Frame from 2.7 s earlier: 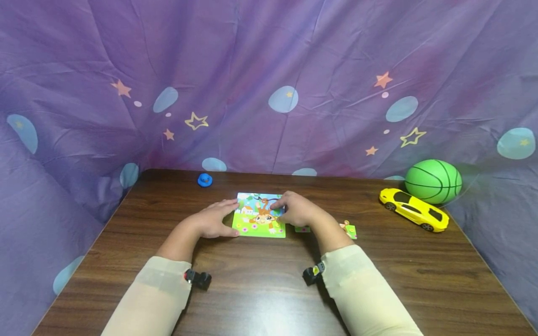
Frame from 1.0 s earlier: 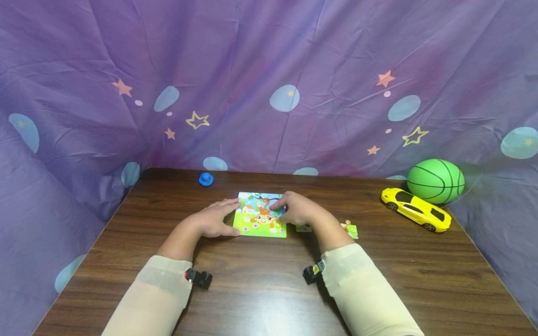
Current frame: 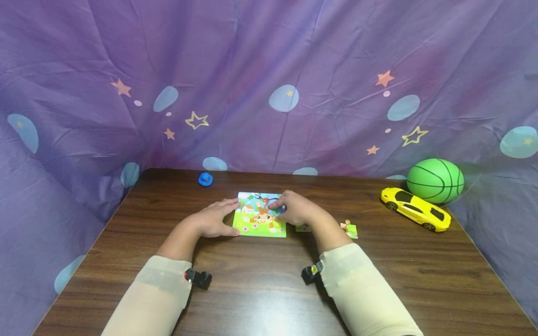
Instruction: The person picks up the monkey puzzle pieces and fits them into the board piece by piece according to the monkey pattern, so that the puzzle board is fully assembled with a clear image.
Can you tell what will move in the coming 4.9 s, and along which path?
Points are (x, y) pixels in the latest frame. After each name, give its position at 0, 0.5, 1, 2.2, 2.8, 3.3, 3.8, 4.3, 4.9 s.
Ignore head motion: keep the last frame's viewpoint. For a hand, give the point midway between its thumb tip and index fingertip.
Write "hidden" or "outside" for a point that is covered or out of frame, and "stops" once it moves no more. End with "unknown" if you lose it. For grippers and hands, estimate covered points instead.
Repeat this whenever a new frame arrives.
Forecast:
green corner puzzle piece with pink flower: (303, 228) (303, 228) (303, 228) (303, 228) (303, 228) (302, 224) (301, 222) (275, 221) (249, 221)
right hand: (280, 213) (281, 213) (281, 213) (283, 210) (307, 214) (307, 222) (306, 221) (283, 222) (260, 221)

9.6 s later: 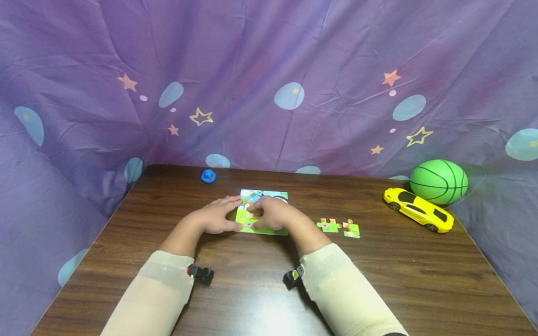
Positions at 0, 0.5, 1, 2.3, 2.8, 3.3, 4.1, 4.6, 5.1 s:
green edge puzzle piece with monkey chin: (329, 225) (329, 225) (329, 225) (329, 225) (327, 224) (312, 223) (263, 219) (262, 222) (261, 225)
right hand: (259, 218) (258, 220) (259, 218) (331, 218) (331, 223) (317, 218) (272, 213) (271, 219) (270, 223)

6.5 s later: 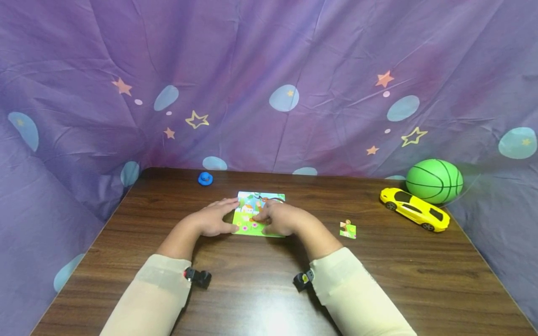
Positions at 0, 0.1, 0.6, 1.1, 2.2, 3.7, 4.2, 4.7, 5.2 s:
green corner puzzle piece with orange patch: (348, 230) (348, 230) (348, 230) (348, 230) (348, 229) (323, 219) (288, 216) (275, 220) (274, 224)
right hand: (266, 224) (266, 224) (266, 224) (271, 216) (351, 217) (330, 214) (296, 210) (284, 213) (285, 219)

